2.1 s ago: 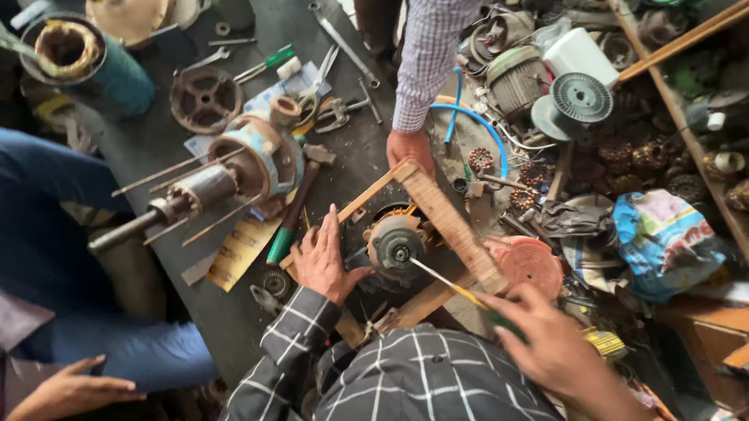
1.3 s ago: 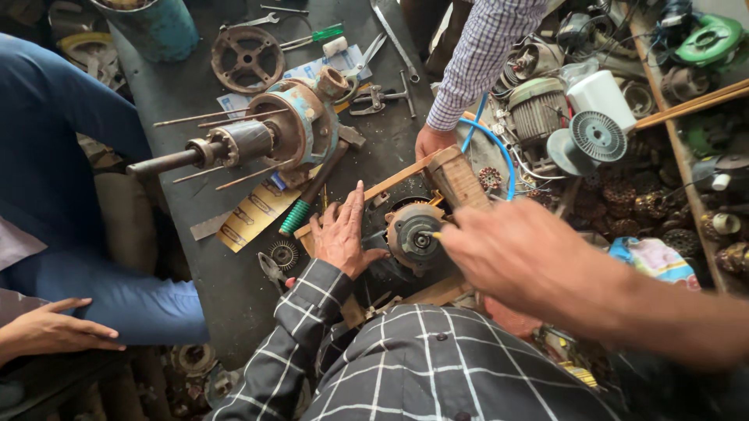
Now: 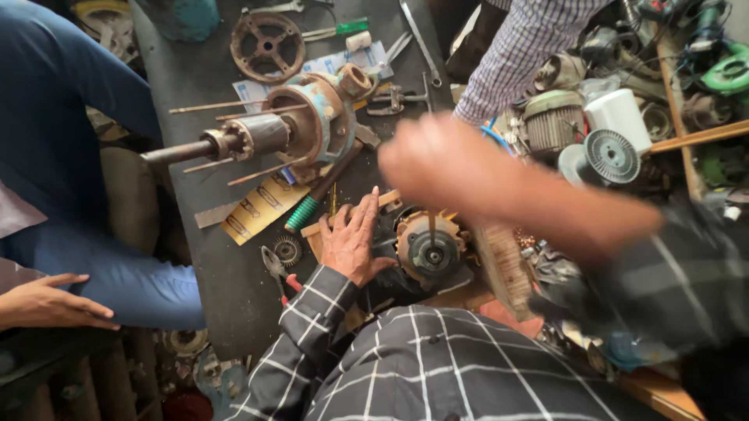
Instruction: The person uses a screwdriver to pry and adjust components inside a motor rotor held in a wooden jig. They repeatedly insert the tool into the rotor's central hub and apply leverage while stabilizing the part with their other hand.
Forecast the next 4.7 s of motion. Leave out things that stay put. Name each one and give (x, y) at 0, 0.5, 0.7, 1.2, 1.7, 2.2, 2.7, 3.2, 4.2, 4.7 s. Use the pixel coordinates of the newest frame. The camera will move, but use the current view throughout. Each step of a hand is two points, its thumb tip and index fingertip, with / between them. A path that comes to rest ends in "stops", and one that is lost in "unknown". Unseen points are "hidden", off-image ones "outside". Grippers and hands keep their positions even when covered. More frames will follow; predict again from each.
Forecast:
green-handled screwdriver with yellow shaft sleeve: (432, 220) (432, 215) (424, 198) (444, 161) (492, 311) (476, 314) (444, 284) (470, 317) (461, 319) (462, 330)
right hand: (402, 172)/(411, 162) (408, 174)/(410, 160) (404, 162)/(409, 148) (436, 133)/(440, 127) (532, 357)/(505, 312) (514, 346)/(485, 309) (471, 286)/(479, 284) (488, 361)/(481, 324) (461, 350)/(466, 320) (472, 369)/(469, 330)

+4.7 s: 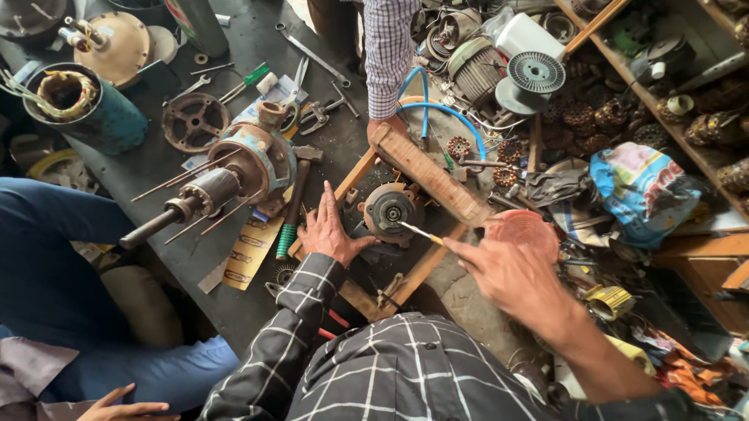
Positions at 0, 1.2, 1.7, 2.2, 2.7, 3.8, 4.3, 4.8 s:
green-handled screwdriver with yellow shaft sleeve: (439, 241) (428, 228) (435, 258) (430, 238) (439, 249) (429, 249) (432, 244) (425, 251)
right hand: (461, 264)/(444, 238) (443, 238)/(436, 229) (441, 275)/(435, 253) (447, 258)/(438, 240) (450, 274)/(441, 248) (449, 276)/(434, 246) (447, 265)/(436, 241) (440, 284)/(432, 251)

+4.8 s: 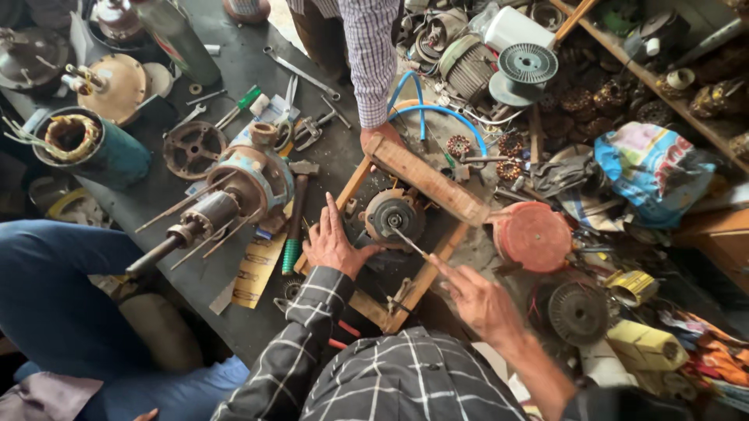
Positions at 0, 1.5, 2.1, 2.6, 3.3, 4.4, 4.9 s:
green-handled screwdriver with yellow shaft sleeve: (428, 257) (435, 255) (430, 235) (425, 238) (429, 239) (418, 233) (438, 248)
right hand: (447, 289)/(435, 257) (446, 277)/(438, 251) (460, 256)/(438, 233) (451, 263)/(435, 238) (455, 270)/(433, 240) (444, 254)/(429, 232) (456, 273)/(447, 251)

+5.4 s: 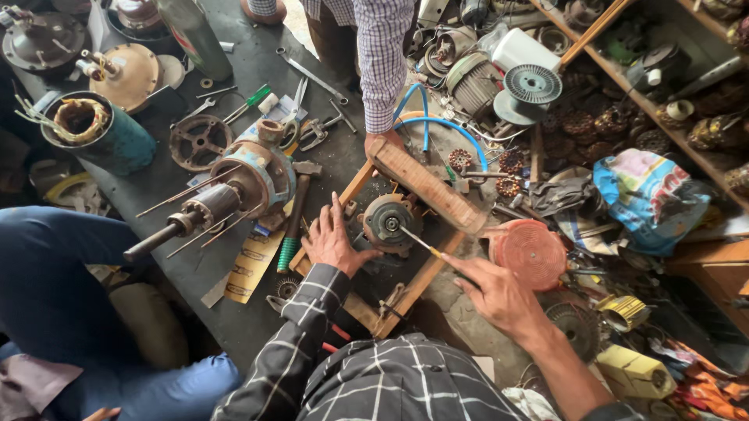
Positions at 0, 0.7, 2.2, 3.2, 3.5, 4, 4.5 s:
green-handled screwdriver with yellow shaft sleeve: (437, 253) (436, 220) (364, 167) (368, 165) (370, 166) (371, 160) (373, 180)
left hand: (376, 258)/(332, 194) (399, 253)/(349, 187) (404, 245)/(351, 180) (402, 242)/(346, 179) stops
right hand: (460, 285)/(448, 255) (463, 239)/(463, 223) (329, 154)/(323, 140) (306, 134)/(304, 130) (308, 137)/(307, 128) (321, 133)/(326, 133) (334, 138)/(337, 137)

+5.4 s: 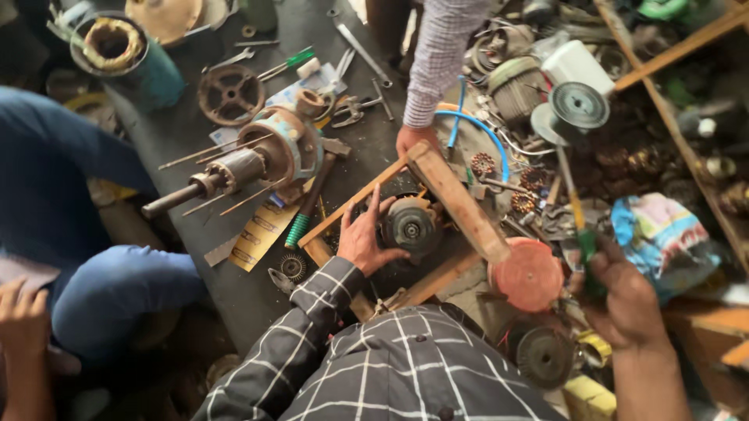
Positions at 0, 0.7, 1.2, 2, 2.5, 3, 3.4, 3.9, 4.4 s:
green-handled screwdriver with yellow shaft sleeve: (577, 213) (452, 300) (446, 270) (438, 289) (444, 294) (432, 289) (447, 279) (425, 286) (447, 287)
right hand: (602, 254)/(587, 238) (467, 325)/(465, 302) (459, 282)/(457, 268) (444, 315)/(442, 283) (452, 316)/(449, 286) (434, 317)/(436, 287) (462, 298)/(454, 274) (425, 321)/(429, 289) (453, 322)/(455, 290)

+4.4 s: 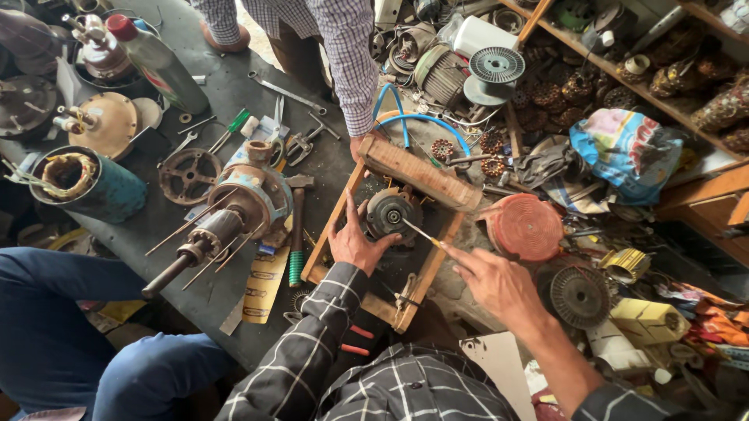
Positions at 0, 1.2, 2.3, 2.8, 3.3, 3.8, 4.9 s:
green-handled screwdriver with yellow shaft sleeve: (438, 243) (426, 224) (440, 234) (433, 230) (427, 226) (424, 243) (433, 234)
right hand: (456, 270)/(445, 243) (448, 234)/(435, 224) (463, 256)/(449, 232) (453, 244)/(442, 228) (444, 231)/(438, 222) (449, 271)/(437, 246) (455, 260)/(440, 234)

